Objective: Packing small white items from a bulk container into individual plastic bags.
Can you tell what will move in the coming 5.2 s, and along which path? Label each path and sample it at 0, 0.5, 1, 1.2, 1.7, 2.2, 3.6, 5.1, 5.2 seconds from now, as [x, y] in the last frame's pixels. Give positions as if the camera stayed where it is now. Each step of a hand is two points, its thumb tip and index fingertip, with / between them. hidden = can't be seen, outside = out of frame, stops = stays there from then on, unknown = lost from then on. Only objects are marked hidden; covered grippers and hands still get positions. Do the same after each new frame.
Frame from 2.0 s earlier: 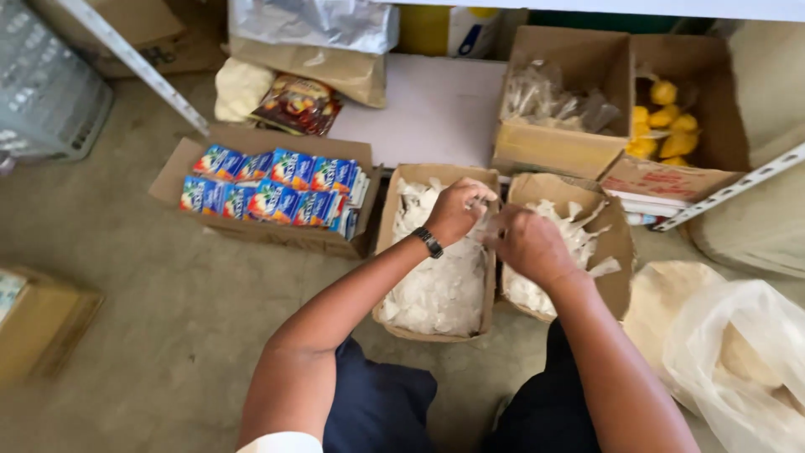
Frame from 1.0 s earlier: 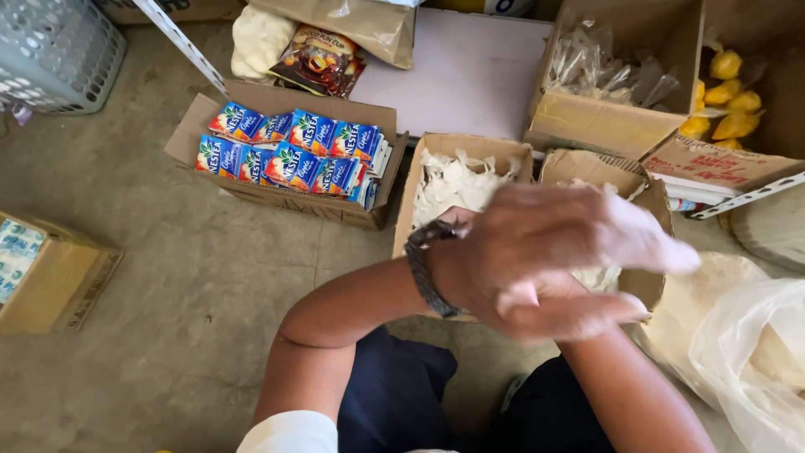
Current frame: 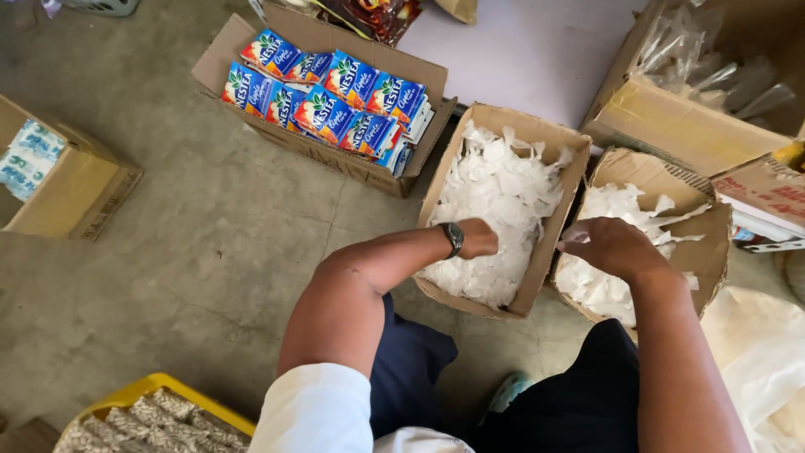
small white plastic packet: hidden hidden [539, 217] [558, 225] [535, 260] [533, 246] hidden hidden hidden
left hand: [481, 246]/[477, 247] [505, 250]/[500, 247] [535, 201]/[534, 204] [514, 221]/[506, 225] [479, 269]/[477, 267] [482, 203]/[481, 206] [510, 205]/[512, 207] [533, 159]/[551, 173] [529, 157]/[547, 169]
right hand: [561, 248]/[573, 244] [561, 251]/[567, 242] [559, 231]/[564, 226] [561, 218]/[563, 215] [551, 257]/[553, 255] [553, 244]/[552, 239] [696, 213]/[708, 212] [568, 219]/[571, 214] [571, 212]/[568, 213]

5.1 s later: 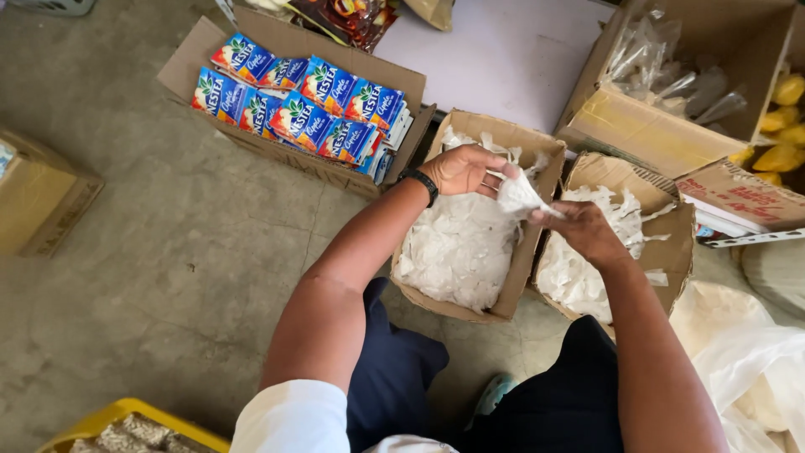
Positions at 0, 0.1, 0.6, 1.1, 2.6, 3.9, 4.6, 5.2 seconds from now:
small white plastic packet: [518, 195] [515, 193] [507, 252] [493, 255] [540, 215] hidden hidden hidden
left hand: [499, 162]/[516, 175] [496, 160]/[512, 172] [486, 197]/[482, 200] [495, 213]/[498, 209] [533, 187]/[549, 179] [470, 242]/[481, 241] [495, 228]/[502, 227] [481, 197]/[480, 197]
right hand: [533, 220]/[535, 215] [535, 213]/[533, 215] [518, 243]/[516, 231] [513, 259]/[514, 255] [557, 218]/[560, 206] [537, 256]/[545, 243] [525, 248]/[534, 216] [520, 228]/[532, 231]

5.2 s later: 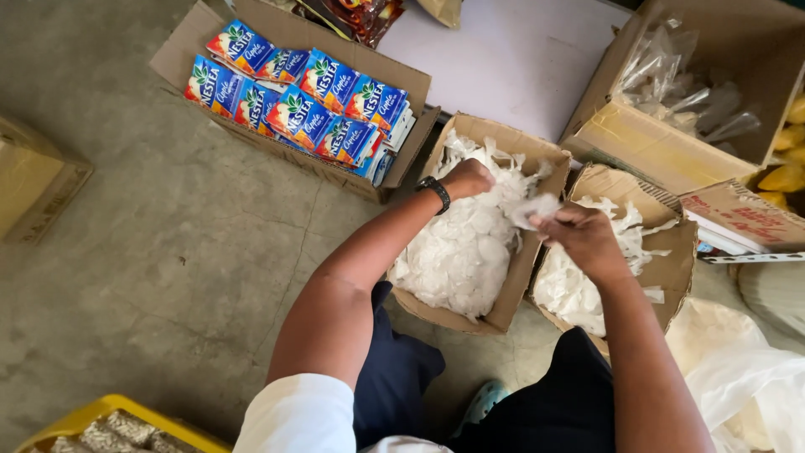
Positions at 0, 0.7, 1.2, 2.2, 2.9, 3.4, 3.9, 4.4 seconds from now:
small white plastic packet: [532, 210] [532, 228] [517, 229] [648, 230] hidden hidden hidden hidden
left hand: [492, 192]/[491, 192] [486, 260]/[483, 258] [502, 197]/[499, 191] [529, 181]/[539, 178] [471, 196]/[474, 198] [456, 218]/[456, 219] [464, 228]/[461, 230] [468, 232]/[463, 233]
right hand: [537, 224]/[548, 228] [539, 226]/[554, 220] [546, 219]/[555, 213] [662, 223]/[673, 214] [582, 223]/[586, 213] [563, 238]/[564, 225] [558, 242]/[559, 229] [550, 242]/[552, 231]

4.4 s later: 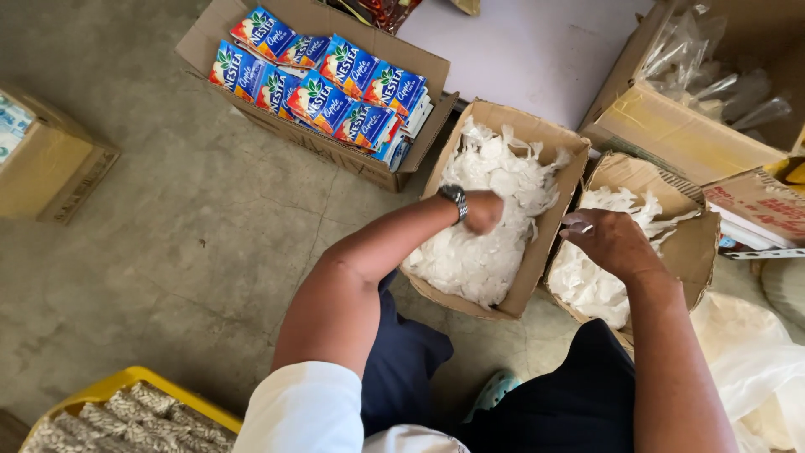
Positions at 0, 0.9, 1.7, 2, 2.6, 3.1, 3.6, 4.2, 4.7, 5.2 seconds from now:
small white plastic packet: hidden [546, 223] [540, 237] [542, 238] [541, 234] [637, 210] hidden hidden hidden hidden
left hand: [481, 222]/[476, 223] [570, 206]/[564, 206] [439, 234]/[442, 230] [462, 232]/[460, 226] [534, 202]/[534, 202] [542, 182]/[536, 188] [480, 179]/[482, 181] [454, 206]/[456, 206] [442, 221]/[444, 216] [522, 215]/[524, 217]
right hand: [565, 232]/[567, 221] [548, 228]/[565, 218] [554, 234]/[553, 228] [554, 232]/[556, 227] [548, 227]/[556, 214] [629, 215]/[634, 206] [680, 219]/[702, 205] [552, 231]/[557, 216] [541, 237]/[545, 221] [526, 230]/[529, 220]

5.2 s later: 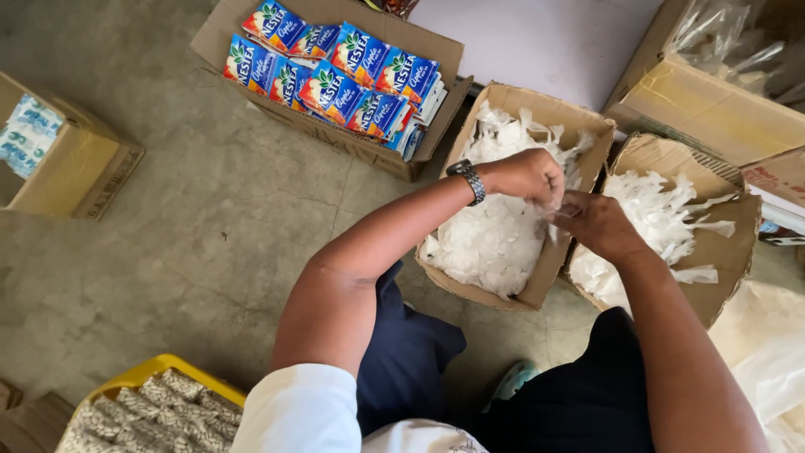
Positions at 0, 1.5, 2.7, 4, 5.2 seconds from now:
small white plastic packet: [551, 223] [557, 221] [681, 210] hidden hidden
left hand: [545, 206]/[547, 207] [513, 190]/[511, 192] [509, 164]/[510, 167] [463, 224]/[462, 216] [472, 193]/[472, 191]
right hand: [548, 221]/[552, 211] [563, 220]/[572, 211] [720, 194]/[738, 184] [550, 232]/[555, 218] [555, 209]/[550, 199]

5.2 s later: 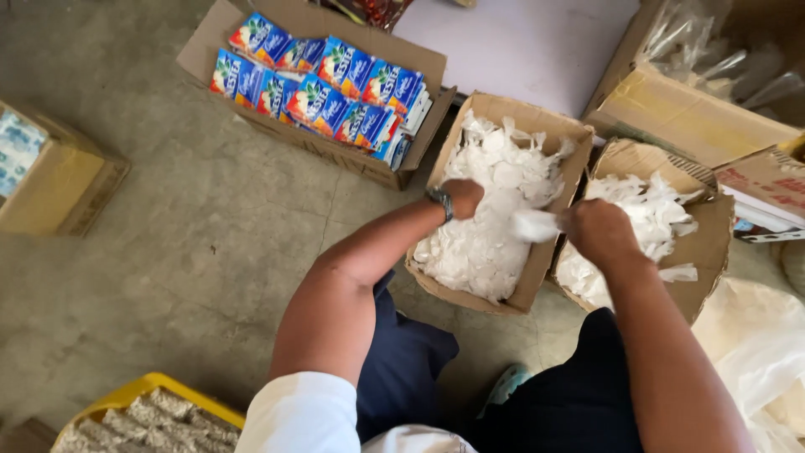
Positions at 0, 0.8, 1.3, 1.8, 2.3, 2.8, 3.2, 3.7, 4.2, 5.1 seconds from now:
small white plastic packet: [533, 225] [537, 224] [537, 225] [536, 219] [527, 222] [533, 186] [546, 213] [561, 199] [669, 197] hidden
left hand: [469, 205]/[468, 203] [470, 204]/[466, 204] [458, 228]/[461, 227] [467, 215]/[474, 213] [487, 197]/[493, 196] [492, 170]/[496, 174] [501, 160]/[505, 165] [576, 185]/[586, 182] [507, 159]/[503, 162] [450, 258]/[450, 246]
right hand: [553, 217]/[547, 208] [549, 213]/[543, 210] [552, 218]/[546, 214] [553, 215]/[546, 210] [545, 218]/[537, 212] [550, 208]/[545, 202] [577, 199]/[575, 193] [573, 197]/[583, 181] [682, 194]/[705, 183] [546, 236]/[549, 224]

